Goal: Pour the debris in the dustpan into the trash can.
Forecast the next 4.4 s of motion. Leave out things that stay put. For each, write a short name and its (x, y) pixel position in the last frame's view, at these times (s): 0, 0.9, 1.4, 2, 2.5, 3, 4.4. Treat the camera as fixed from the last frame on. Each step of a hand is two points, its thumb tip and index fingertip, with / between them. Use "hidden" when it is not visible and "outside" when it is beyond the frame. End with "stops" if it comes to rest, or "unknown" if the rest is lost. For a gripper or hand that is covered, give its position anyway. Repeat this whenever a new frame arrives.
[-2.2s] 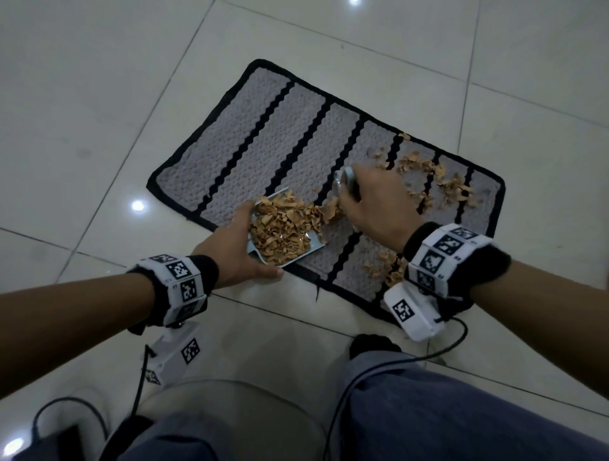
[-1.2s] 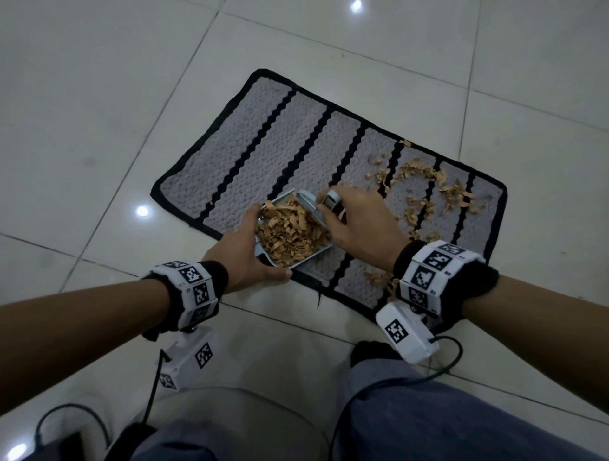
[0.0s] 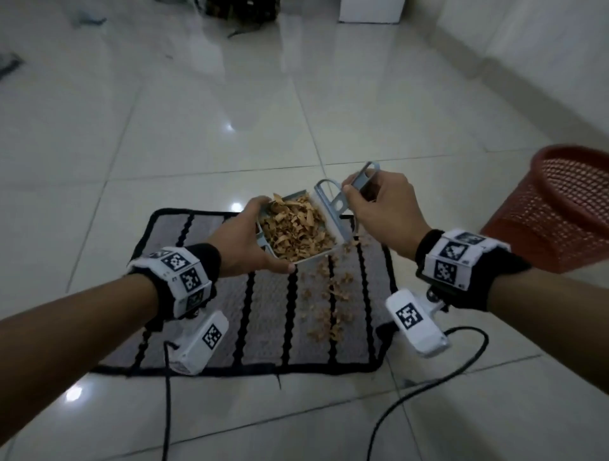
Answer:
small light blue dustpan: (299, 228) outside outside outside outside outside (559, 149)
small blue hand brush: (343, 200) outside outside outside outside outside outside
heap of brown shavings: (295, 228) (608, 151) outside (608, 191) hidden hidden hidden
left hand: (301, 269)/(276, 201) (581, 182)/(587, 112) (585, 178)/outside (586, 175)/outside (592, 182)/outside (595, 178)/outside (535, 186)/(536, 117)
right hand: (348, 182)/(346, 191) outside outside outside outside outside outside

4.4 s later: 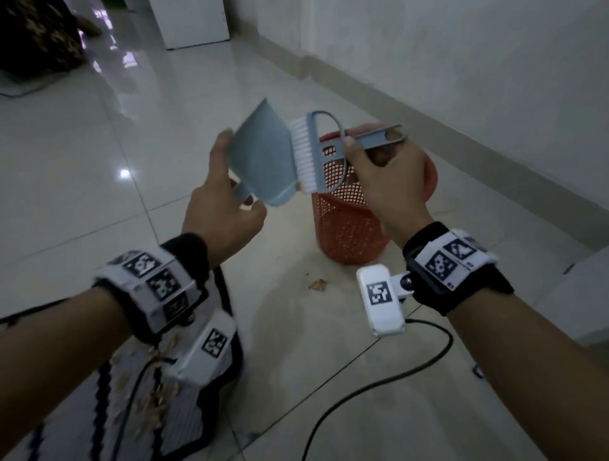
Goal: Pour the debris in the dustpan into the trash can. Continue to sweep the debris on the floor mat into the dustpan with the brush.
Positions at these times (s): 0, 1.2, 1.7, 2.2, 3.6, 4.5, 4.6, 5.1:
small light blue dustpan: (264, 155) (134, 341) outside outside outside outside outside outside
small blue hand brush: (333, 149) (172, 313) (131, 366) (91, 397) outside (94, 399) (100, 415) (135, 399)
loose brown shavings: (152, 397) (152, 397) (152, 397) (152, 397) (152, 397) (109, 332) (107, 333) (120, 335)
left hand: (260, 198)/(225, 130) (135, 380)/(109, 327) outside outside outside outside outside outside
right hand: (350, 142)/(350, 138) (183, 305)/(183, 298) (124, 357)/(145, 360) (96, 406)/(95, 402) (15, 417)/outside (91, 391)/(94, 394) (94, 406)/(93, 411) (128, 389)/(126, 394)

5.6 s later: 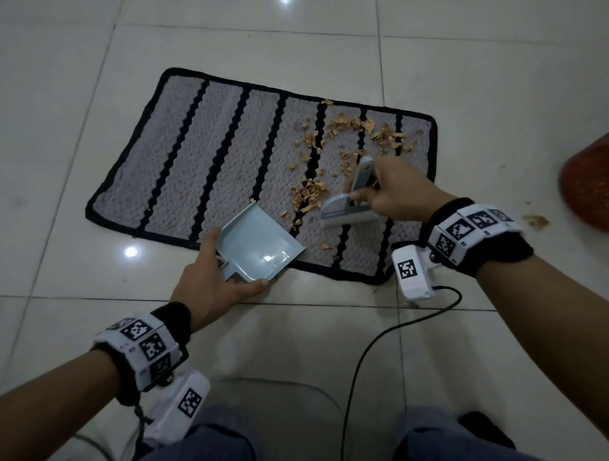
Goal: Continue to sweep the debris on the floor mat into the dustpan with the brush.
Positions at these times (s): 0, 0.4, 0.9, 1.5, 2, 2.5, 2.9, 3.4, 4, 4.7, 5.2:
small light blue dustpan: (259, 244) (252, 245) (239, 245) (228, 248) (247, 236) (277, 209) (303, 204) (286, 169) (278, 144) (276, 145) (271, 153)
small blue hand brush: (350, 201) (338, 203) (301, 217) (263, 198) (296, 197) (406, 122) (382, 133) (373, 93) (338, 84) (336, 85) (335, 89)
loose brown shavings: (335, 154) (330, 154) (342, 145) (342, 146) (347, 142) (333, 158) (338, 154) (339, 154) (335, 162) stops
left hand: (267, 281)/(227, 228) (260, 282)/(221, 229) (248, 282)/(205, 229) (235, 284)/(191, 229) (253, 272)/(216, 216) (282, 244)/(254, 195) (304, 236)/(279, 187) (293, 196)/(258, 149) (283, 165)/(248, 122) (277, 166)/(244, 126) (270, 173)/(239, 135)
right hand: (352, 190)/(349, 193) (337, 191)/(334, 192) (297, 198)/(302, 201) (267, 185)/(280, 193) (301, 182)/(313, 190) (416, 106)/(417, 111) (385, 134)/(383, 132) (375, 91)/(374, 97) (346, 80)/(341, 86) (344, 84)/(336, 86) (342, 86)/(338, 86)

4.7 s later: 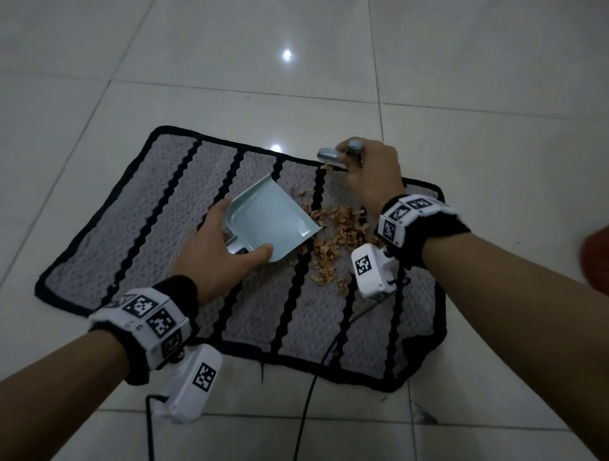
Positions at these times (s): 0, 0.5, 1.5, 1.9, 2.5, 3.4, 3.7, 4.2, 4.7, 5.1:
small light blue dustpan: (270, 220) (264, 228) (262, 261) (262, 291) (244, 314) (227, 302) (250, 294) (289, 287) (311, 285) (312, 290)
small blue hand brush: (338, 156) (338, 161) (315, 186) (298, 190) (320, 258) (278, 234) (337, 249) (400, 208) (336, 242) (335, 198)
loose brown shavings: (336, 238) (335, 237) (332, 238) (333, 249) (331, 295) (357, 238) (357, 242) (356, 249) (333, 267) (337, 273)
left hand: (270, 244)/(235, 197) (261, 251)/(228, 206) (259, 282)/(223, 237) (262, 316)/(223, 261) (242, 344)/(208, 281) (219, 323)/(190, 280) (240, 310)/(212, 265) (295, 323)/(261, 262) (323, 331)/(278, 260) (323, 333)/(276, 266)
right hand: (347, 155)/(339, 156) (345, 159)/(340, 158) (323, 186)/(315, 183) (307, 192)/(297, 186) (314, 252)/(317, 257) (279, 218)/(284, 221) (339, 232)/(353, 250) (408, 204)/(407, 205) (343, 249)/(336, 237) (344, 199)/(335, 189)

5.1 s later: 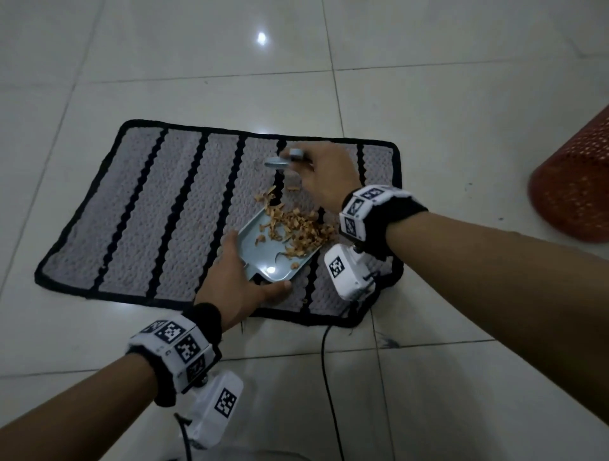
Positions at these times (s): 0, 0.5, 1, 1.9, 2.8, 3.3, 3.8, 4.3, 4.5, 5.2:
small light blue dustpan: (276, 246) (274, 250) (266, 238) (281, 246) (279, 255) (284, 257) (281, 250) (283, 250) (280, 258) (287, 259)
small blue hand brush: (285, 162) (292, 197) (349, 190) (364, 228) (343, 212) (313, 170) (326, 192) (318, 205) (285, 233) (316, 222)
loose brown shavings: (298, 229) (300, 233) (300, 231) (306, 233) (300, 233) (300, 230) (306, 237) (299, 241) (277, 261) (283, 262)
left hand: (288, 281)/(242, 230) (290, 285)/(240, 242) (268, 277)/(238, 211) (280, 286)/(252, 219) (287, 297)/(248, 239) (298, 295)/(257, 251) (287, 290)/(248, 231) (289, 297)/(249, 229) (299, 303)/(265, 240) (299, 305)/(254, 240)
right hand: (293, 161)/(285, 153) (315, 191)/(293, 194) (362, 188)/(343, 189) (363, 217)/(355, 222) (350, 201)/(337, 207) (324, 168)/(312, 167) (339, 189)/(325, 184) (321, 213)/(320, 203) (297, 254)/(291, 232) (322, 212)/(317, 210)

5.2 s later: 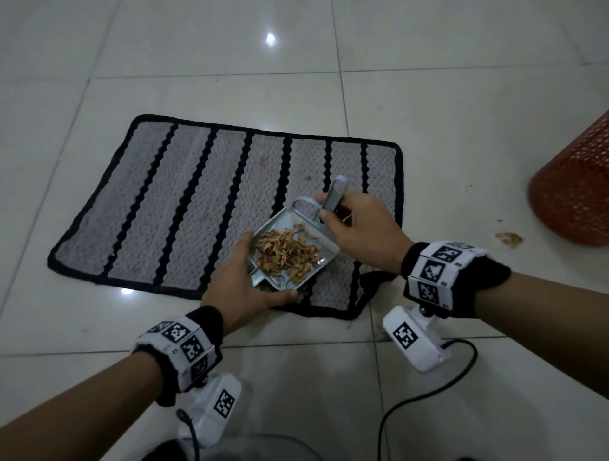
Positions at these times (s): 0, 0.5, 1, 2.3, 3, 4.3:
small light blue dustpan: (289, 251) (289, 294) (282, 295) (288, 279) (293, 263) (280, 273)
small blue hand brush: (319, 216) (333, 253) (332, 218) (312, 248) (318, 241) (374, 211)
loose brown shavings: (285, 254) (286, 296) (279, 297) (285, 287) (289, 269) (274, 279)
left hand: (300, 295)/(259, 232) (301, 339)/(254, 269) (297, 340)/(249, 274) (302, 321)/(255, 261) (304, 303)/(265, 241) (285, 320)/(255, 253)
right hand: (325, 207)/(320, 204) (343, 248)/(335, 240) (335, 225)/(337, 229) (321, 252)/(317, 243) (327, 242)/(324, 238) (385, 197)/(379, 204)

